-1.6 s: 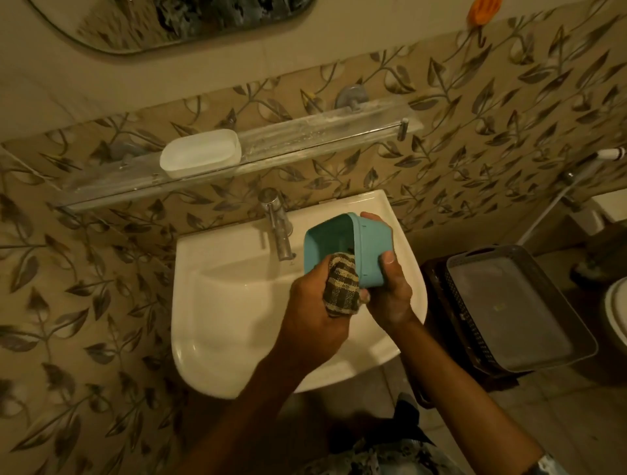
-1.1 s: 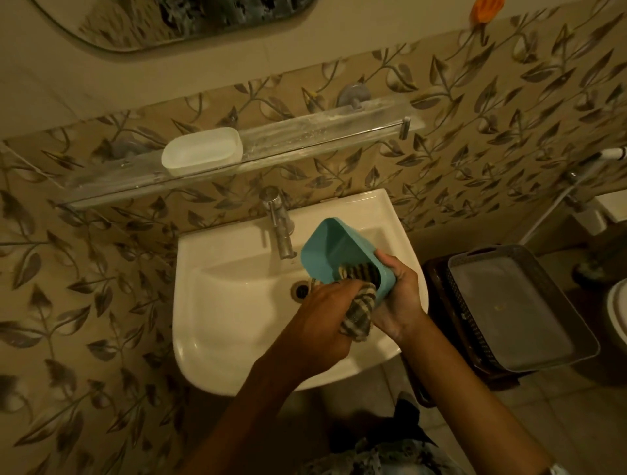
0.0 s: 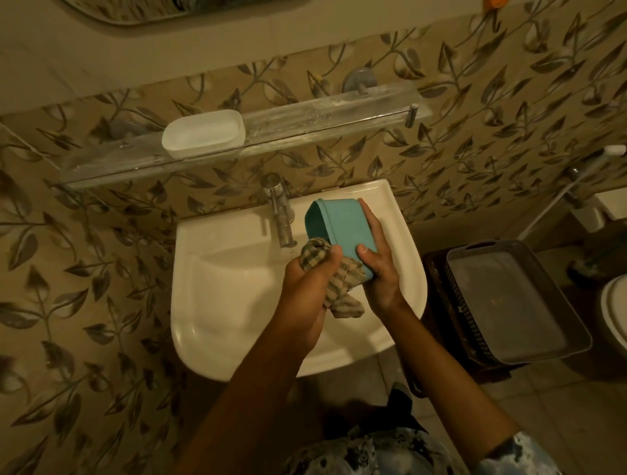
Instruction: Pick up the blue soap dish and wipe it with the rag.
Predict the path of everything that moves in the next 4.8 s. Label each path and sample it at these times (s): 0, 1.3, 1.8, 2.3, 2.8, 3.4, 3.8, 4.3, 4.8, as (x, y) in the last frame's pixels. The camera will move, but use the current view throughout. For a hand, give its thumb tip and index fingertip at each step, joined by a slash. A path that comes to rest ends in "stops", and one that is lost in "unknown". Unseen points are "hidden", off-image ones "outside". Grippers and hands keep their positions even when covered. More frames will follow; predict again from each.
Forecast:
blue plastic soap dish: (342, 236) (343, 255) (336, 273) (355, 245) (349, 271) (343, 277) (353, 257) (376, 268) (375, 268)
checkered rag: (335, 277) (339, 281) (309, 263) (361, 302) (329, 253) (308, 286) (325, 305) (299, 280) (246, 245)
left hand: (340, 250)/(340, 239) (339, 256)/(340, 252) (305, 231)/(322, 238) (382, 306)/(362, 258) (335, 231)/(314, 200) (298, 244)/(323, 249) (306, 277)/(335, 271) (263, 258)/(294, 250) (230, 212)/(240, 215)
right hand: (357, 240)/(356, 212) (348, 262)/(353, 236) (338, 275)/(343, 234) (360, 250)/(375, 214) (340, 273)/(344, 236) (355, 275)/(357, 234) (363, 260)/(377, 224) (376, 276)/(421, 241) (381, 275)/(405, 245)

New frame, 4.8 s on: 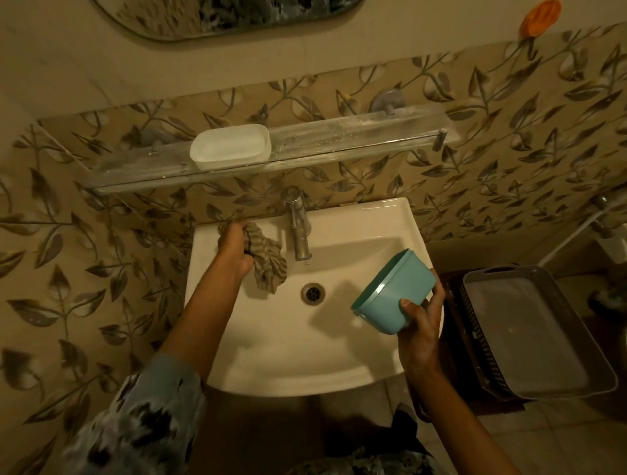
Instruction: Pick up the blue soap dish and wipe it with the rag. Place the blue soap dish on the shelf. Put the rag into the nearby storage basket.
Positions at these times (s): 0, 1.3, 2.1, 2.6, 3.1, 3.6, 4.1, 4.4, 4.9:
blue plastic soap dish: (394, 291) (340, 224) (310, 96) (313, 119) stops
checkered rag: (264, 257) (266, 232) (266, 232) (266, 232) (266, 232) (266, 232) (266, 232) (272, 232) (259, 244)
left hand: (250, 223)/(259, 227) (310, 250)/(306, 224) (286, 124)/(273, 81) (291, 144)/(275, 103) (290, 149)/(278, 112) (285, 151)/(273, 116) (248, 237)/(253, 237) (267, 216)/(248, 214) (248, 249)/(248, 241)
right hand: (400, 300)/(425, 269) (357, 233)/(380, 211) (335, 113)/(342, 84) (338, 134)/(346, 106) (340, 145)/(345, 116) (340, 146)/(342, 118) (394, 255)/(398, 238) (373, 329)/(375, 317) (346, 316)/(347, 309)

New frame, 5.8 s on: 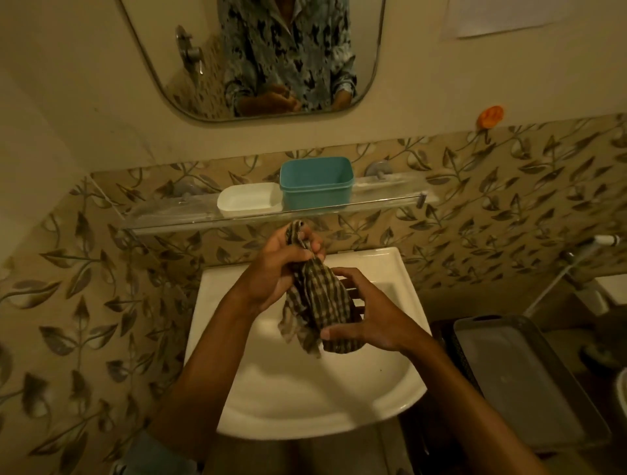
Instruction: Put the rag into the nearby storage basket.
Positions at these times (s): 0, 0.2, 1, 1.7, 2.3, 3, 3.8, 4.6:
checkered rag: (318, 294) (329, 275) (357, 293) (378, 311) (524, 310) (547, 330) (511, 370) (508, 381)
left hand: (312, 258)/(311, 241) (322, 236)/(319, 218) (352, 217)/(359, 219) (415, 248)/(426, 247) (536, 322)/(523, 312) (518, 322)/(515, 326) (503, 409)/(500, 407) (512, 436)/(511, 430)
right hand: (320, 330)/(326, 271) (343, 307)/(360, 264) (366, 293)/(356, 285) (400, 260)/(394, 243) (538, 285)/(538, 280) (583, 320)/(583, 320) (564, 409)/(565, 405) (549, 430)/(544, 427)

